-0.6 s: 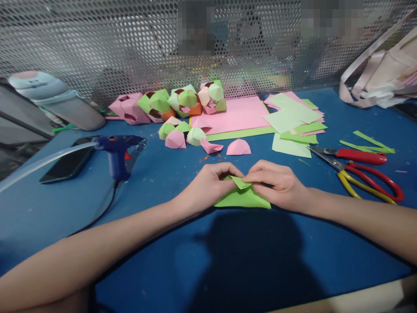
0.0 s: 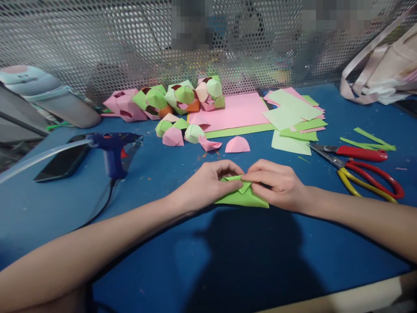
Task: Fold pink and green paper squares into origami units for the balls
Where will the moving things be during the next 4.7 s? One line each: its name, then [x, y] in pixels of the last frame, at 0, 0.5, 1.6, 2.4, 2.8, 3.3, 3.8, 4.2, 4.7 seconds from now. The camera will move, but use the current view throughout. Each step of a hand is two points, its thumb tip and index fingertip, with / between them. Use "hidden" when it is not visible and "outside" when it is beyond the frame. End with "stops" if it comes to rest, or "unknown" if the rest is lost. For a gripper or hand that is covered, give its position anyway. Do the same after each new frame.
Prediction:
green origami paper: [242, 193] [242, 193] [243, 194] [241, 184] [239, 175] [245, 173] [250, 173] [247, 172] [246, 180]
left hand: [245, 182]/[245, 179] [240, 179]/[242, 180] [239, 182]/[242, 183] [237, 174]/[237, 175] [237, 170]/[231, 170] [245, 169]/[237, 166] [246, 170]/[240, 168] [245, 171]/[245, 170] [243, 170]/[240, 175]
right hand: [256, 182]/[241, 182] [248, 182]/[246, 182] [249, 180]/[246, 185] [250, 169]/[247, 174] [250, 170]/[247, 170] [254, 166]/[262, 175] [253, 166]/[256, 165] [254, 163]/[257, 164] [256, 170]/[245, 169]

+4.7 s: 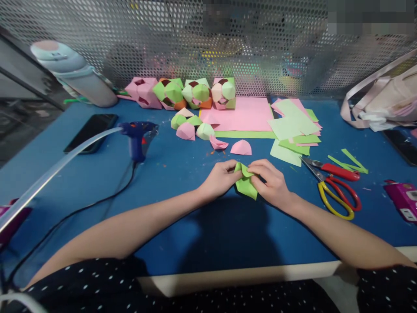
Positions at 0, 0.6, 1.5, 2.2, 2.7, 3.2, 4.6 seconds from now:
right hand: [255, 175]/[246, 174] [253, 181]/[242, 177] [256, 180]/[247, 177] [251, 178]/[249, 168] [248, 178]/[249, 173] [249, 175]/[249, 179] [252, 174]/[252, 181]

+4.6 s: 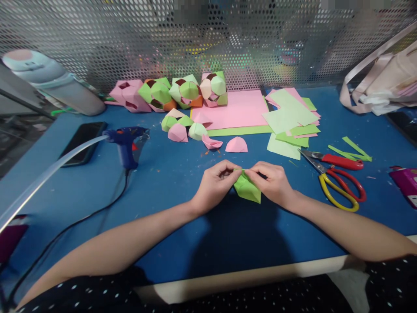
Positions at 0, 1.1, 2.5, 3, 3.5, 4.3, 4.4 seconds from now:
green origami paper: [246, 187] [249, 176] [242, 180] [246, 180] stops
left hand: [241, 171]/[240, 172] [246, 177]/[238, 173] [245, 177]/[247, 180] [247, 176]/[248, 184] [245, 176]/[248, 175] [243, 172]/[246, 173] [242, 171]/[244, 176]
right hand: [247, 172]/[248, 179] [251, 176]/[246, 160] [254, 176]/[247, 176] stops

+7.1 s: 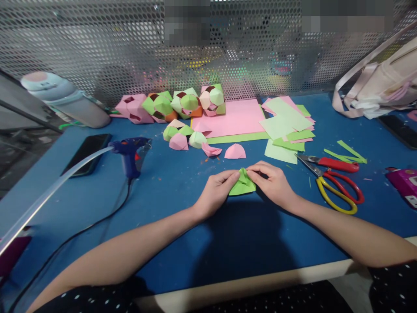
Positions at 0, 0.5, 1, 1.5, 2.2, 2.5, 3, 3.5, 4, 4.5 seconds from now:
green origami paper: [242, 183] [243, 186] [245, 189] [244, 191] [245, 194] [245, 196] [244, 187] [240, 177] [238, 180] [240, 183]
left hand: [240, 174]/[246, 174] [242, 177]/[248, 177] [242, 179]/[246, 180] [241, 177]/[245, 183] [242, 182]/[244, 186] [242, 184]/[244, 188] [241, 180]/[239, 180] [237, 173]/[230, 173] [238, 173]/[231, 174] [239, 179]/[232, 177]
right hand: [250, 173]/[245, 175] [249, 174]/[244, 175] [249, 176]/[247, 180] [248, 178]/[247, 182] [248, 181]/[247, 184] [248, 183]/[247, 184] [249, 175]/[245, 176] [247, 176]/[251, 158] [250, 179]/[242, 173] [247, 177]/[244, 174]

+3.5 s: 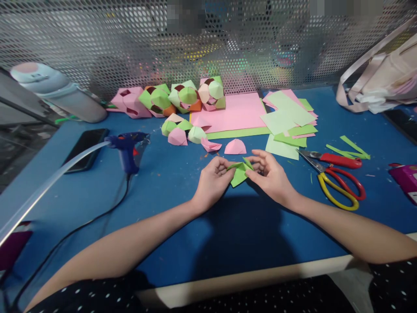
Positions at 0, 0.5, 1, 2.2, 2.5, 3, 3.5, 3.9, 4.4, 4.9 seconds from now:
green origami paper: [240, 173] [239, 176] [240, 178] [244, 180] [244, 181] [245, 182] [246, 182] [238, 178] [231, 168] [228, 157]
left hand: [237, 169]/[230, 169] [238, 169]/[231, 169] [240, 174]/[232, 173] [239, 171]/[243, 169] [239, 169]/[242, 168] [239, 172]/[243, 175] [243, 175]/[240, 177] [236, 170]/[228, 170] [232, 163]/[235, 159] [227, 152]/[224, 156]
right hand: [247, 172]/[251, 153] [250, 174]/[242, 169] [247, 173]/[244, 169] [250, 171]/[246, 174] [251, 172]/[246, 175] [250, 172]/[246, 175] [248, 172]/[245, 175] [237, 169]/[232, 165] [233, 157]/[231, 161] [232, 155]/[234, 157]

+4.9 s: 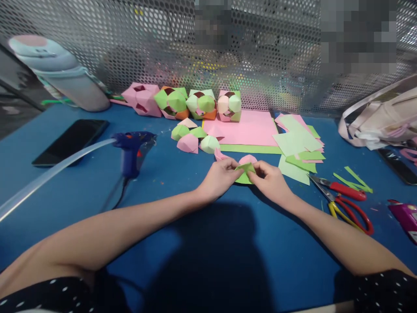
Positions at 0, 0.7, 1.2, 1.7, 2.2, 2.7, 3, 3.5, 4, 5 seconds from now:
green origami paper: [245, 175] [247, 188] [245, 183] [243, 182] [251, 203] [251, 201] [252, 202] [244, 190] [248, 200] [243, 182]
pink dome-shaped origami unit: [248, 159] [248, 159] [248, 159] [248, 159] [248, 164] [258, 150] [248, 149] stops
pink boat-shaped origami unit: [221, 156] [221, 156] [221, 156] [221, 156] [221, 156] [221, 156] [221, 156] [239, 159] [247, 167] [247, 166]
left hand: [246, 169]/[241, 173] [251, 181]/[244, 187] [248, 177]/[240, 179] [244, 177]/[239, 177] [251, 196]/[253, 198] [252, 196]/[253, 197] [249, 198]/[253, 199] [244, 188]/[246, 187] [247, 196]/[251, 196] [243, 179]/[240, 177]
right hand: [250, 173]/[251, 175] [250, 176]/[248, 179] [249, 177]/[252, 184] [248, 180]/[258, 187] [253, 170]/[252, 157] [262, 149]/[261, 143] [238, 164]/[235, 154] [243, 169]/[235, 168] [257, 165]/[250, 156] [255, 167]/[253, 167]

